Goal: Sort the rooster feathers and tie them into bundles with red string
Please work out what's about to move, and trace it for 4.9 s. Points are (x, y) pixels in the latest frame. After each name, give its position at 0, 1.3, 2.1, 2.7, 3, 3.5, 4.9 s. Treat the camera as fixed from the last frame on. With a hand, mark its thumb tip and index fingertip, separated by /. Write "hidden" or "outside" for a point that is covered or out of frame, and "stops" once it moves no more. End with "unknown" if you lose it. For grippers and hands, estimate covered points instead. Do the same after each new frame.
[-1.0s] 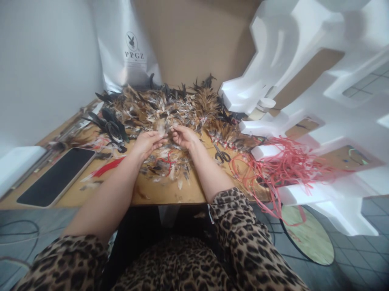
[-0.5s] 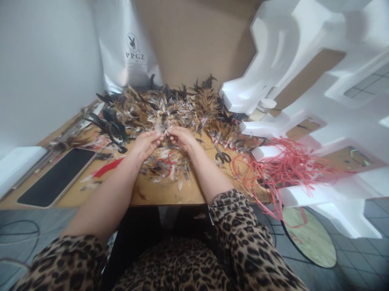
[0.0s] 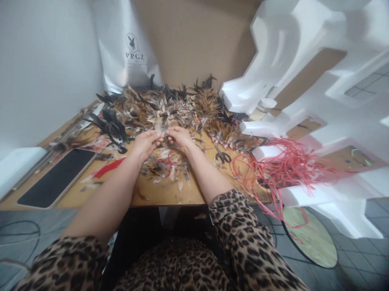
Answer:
small bunch of brown and white feathers: (160, 128) (161, 128) (157, 128) (153, 127) (151, 126) (153, 128) (155, 128)
right hand: (164, 131)/(168, 132) (163, 131)/(169, 134) (160, 134)/(162, 134) (168, 133)/(169, 133) (178, 140)/(178, 142) (178, 140)/(178, 142) (170, 139)/(172, 140)

